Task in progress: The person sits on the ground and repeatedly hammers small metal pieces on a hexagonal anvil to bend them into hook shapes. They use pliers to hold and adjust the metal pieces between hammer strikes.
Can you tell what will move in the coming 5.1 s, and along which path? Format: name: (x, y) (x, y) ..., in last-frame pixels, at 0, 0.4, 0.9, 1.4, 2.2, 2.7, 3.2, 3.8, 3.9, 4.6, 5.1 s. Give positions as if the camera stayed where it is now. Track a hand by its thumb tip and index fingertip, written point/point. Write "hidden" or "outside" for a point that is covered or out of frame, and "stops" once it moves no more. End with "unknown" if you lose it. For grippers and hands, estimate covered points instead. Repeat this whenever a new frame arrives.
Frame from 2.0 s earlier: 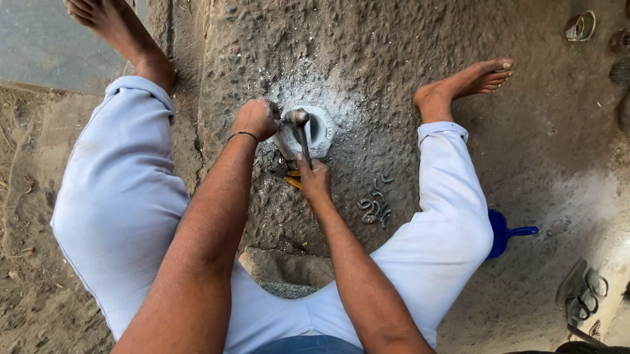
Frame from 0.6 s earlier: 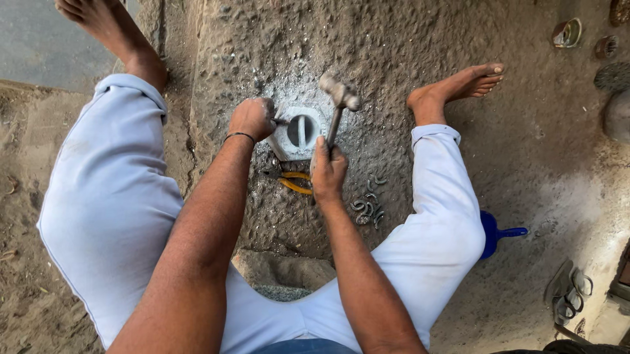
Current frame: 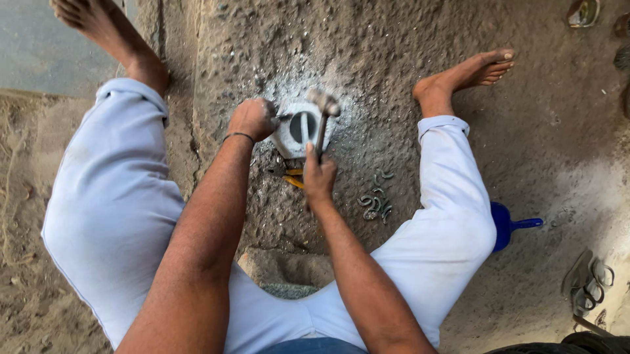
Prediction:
ball-peen hammer: (322, 128) (305, 145) (282, 198) stops
small thin metal piece: (283, 117) (284, 119) (307, 105) (345, 121) hidden hidden hidden hidden hidden (329, 119) (340, 127)
left hand: (274, 122)/(275, 118) (272, 122)/(273, 120) (308, 110)/(308, 110) (332, 127)/(336, 114) (358, 67)/(350, 69) (340, 70)/(339, 64) (327, 70)/(327, 60) (342, 63)/(328, 51) (343, 58)/(323, 52) (328, 69)/(318, 67) (336, 113)/(335, 108)
right hand: (309, 145)/(309, 164) (295, 160)/(297, 176) (313, 131)/(318, 132) (347, 120)/(352, 118) (309, 141)/(319, 131) (308, 128)/(315, 123) (319, 123)/(323, 120) (308, 138)/(315, 133) (308, 133)/(317, 131) (323, 119)/(332, 121) (321, 118)/(328, 116)

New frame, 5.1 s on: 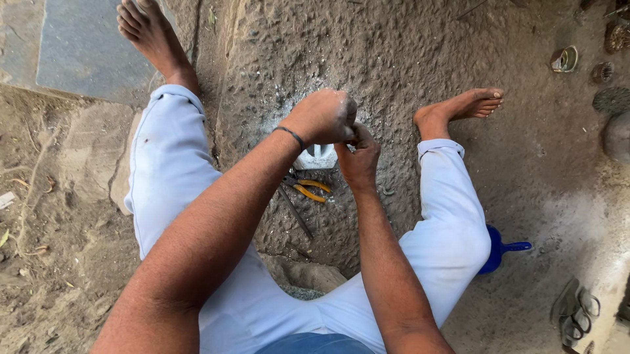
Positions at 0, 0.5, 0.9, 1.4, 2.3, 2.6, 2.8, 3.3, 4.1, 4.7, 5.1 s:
small thin metal piece: (349, 143) hidden hidden hidden hidden (330, 144) (333, 139) (341, 128) (361, 117) (350, 124) (343, 129)
left hand: (347, 130)/(346, 125) (339, 101)/(335, 97) (337, 100)/(335, 96) (338, 98)/(332, 94) (338, 100)/(339, 90) (334, 98)/(333, 95) (337, 101)/(330, 96) (328, 99)/(326, 98) (354, 121)/(358, 112) (333, 108)/(334, 103) (332, 124)/(335, 124)
right hand: (332, 134)/(338, 132) (324, 148)/(324, 145) (321, 149)/(329, 145) (315, 154)/(322, 151) (324, 154)/(330, 153) (328, 155)/(334, 153) (330, 154)/(336, 153) (343, 134)/(349, 135) (360, 122)/(369, 118) (322, 158)/(328, 155) (347, 129)/(355, 129)

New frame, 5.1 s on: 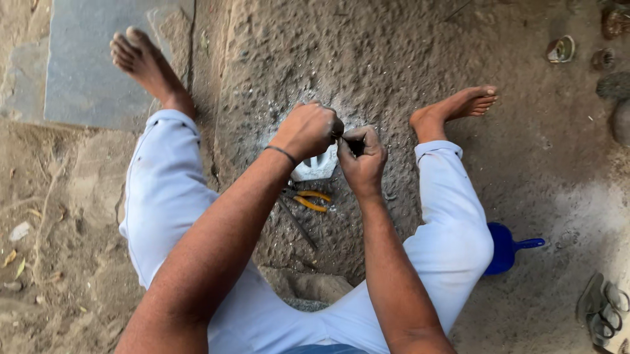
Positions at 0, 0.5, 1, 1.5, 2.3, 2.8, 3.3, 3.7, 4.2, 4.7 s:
yellow-handled pliers: (305, 198) (305, 198) (305, 198) (299, 195) (303, 191) (398, 121) (408, 117) (403, 118) (380, 127) (396, 121)
small thin metal piece: (337, 139) (353, 118) (340, 100) (336, 93) (347, 91) (341, 85) (356, 79) (350, 82) (340, 90) (341, 88)
left hand: (326, 134)/(329, 135) (351, 125)/(356, 116) (335, 82)/(343, 75) (332, 75)/(337, 71) (338, 89)/(333, 83) (335, 85)/(343, 81) (346, 83)/(355, 78) (338, 86)/(347, 83) (337, 67)/(346, 70) (344, 74)/(347, 79)
right hand: (340, 139)/(348, 138) (313, 178)/(317, 176) (297, 211)/(303, 205) (306, 205)/(316, 189) (301, 206)/(310, 199) (367, 139)/(368, 135) (371, 137)/(370, 138) (367, 138)/(376, 145) (354, 151)/(338, 157) (365, 144)/(370, 139)

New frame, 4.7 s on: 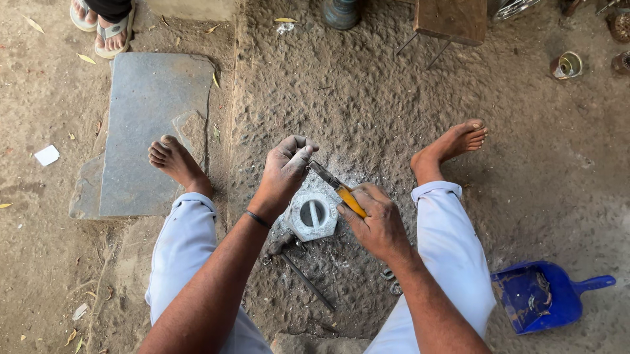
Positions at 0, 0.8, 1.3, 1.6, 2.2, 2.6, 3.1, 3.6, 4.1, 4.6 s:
yellow-handled pliers: (342, 191) (337, 201) (351, 187) (333, 205) (336, 204) (339, 194) (341, 191) (349, 189) stops
small thin metal piece: (310, 160) (306, 159) (311, 149) (318, 158) (319, 161) (317, 155) (317, 161) (312, 169) stops
left hand: (311, 149)/(316, 152) (311, 155)/(316, 155) (305, 148)/(315, 146) (312, 157)/(318, 153) (312, 162)/(319, 159) (311, 156)/(318, 151) (317, 168)/(320, 157) (311, 174)/(309, 166) (311, 178)/(305, 174) (313, 175)/(307, 172)
right hand: (340, 207)/(348, 200) (334, 215)/(345, 219) (349, 204)/(346, 200) (345, 222)/(333, 234) (347, 215)/(342, 231) (336, 209)/(338, 218) (338, 204)/(351, 213) (342, 198)/(353, 199) (338, 202)/(351, 203) (336, 205)/(352, 206)

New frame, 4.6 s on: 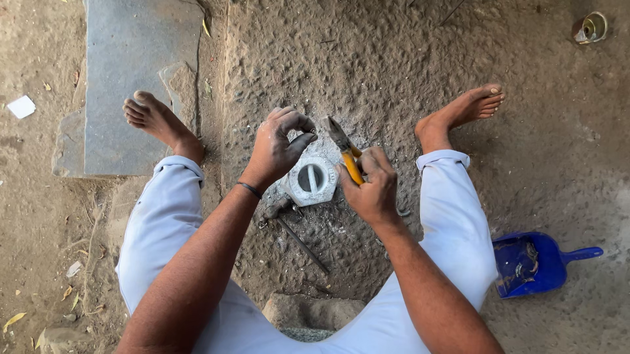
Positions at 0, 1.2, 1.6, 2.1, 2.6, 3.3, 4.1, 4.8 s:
ball-peen hammer: (296, 238) (296, 238) (296, 238) (296, 238) (296, 238) (296, 238) (300, 235) (314, 185)
yellow-handled pliers: (349, 153) (347, 148) (345, 152) (336, 157) (324, 163) (303, 246) (292, 250) (292, 250)
small thin metal piece: (315, 133) (310, 126) (293, 120) (293, 119) (298, 131) (300, 150) (299, 172) (298, 170)
left hand: (313, 135)/(307, 132) (310, 129)/(305, 125) (283, 108)/(288, 102) (282, 105)/(285, 103) (302, 116)/(302, 110) (287, 150)/(298, 146) (291, 171)/(293, 164) (294, 169)/(293, 165)
right hand: (337, 168)/(354, 170) (340, 167)/(355, 171) (331, 173)/(343, 174) (325, 179)/(329, 172) (322, 184)/(329, 172) (323, 245)/(324, 236) (292, 235)/(299, 240) (318, 192)/(318, 209)

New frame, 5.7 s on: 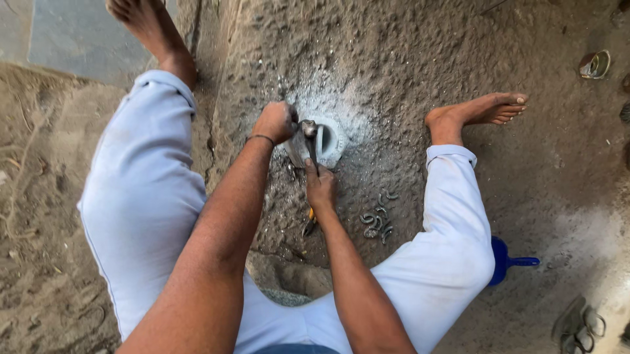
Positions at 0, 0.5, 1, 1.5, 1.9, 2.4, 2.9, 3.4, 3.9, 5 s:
ball-peen hammer: (312, 152) (325, 151) (319, 148) (313, 148) (319, 156) (319, 154) (337, 137) (334, 139) (342, 141) (343, 138)
right hand: (308, 156)/(305, 174) (321, 152)/(315, 173) (318, 152)/(315, 174) (311, 154)/(310, 173) (315, 153)/(313, 176) (311, 153)/(313, 176) (329, 146)/(323, 164) (327, 148)/(323, 168) stops

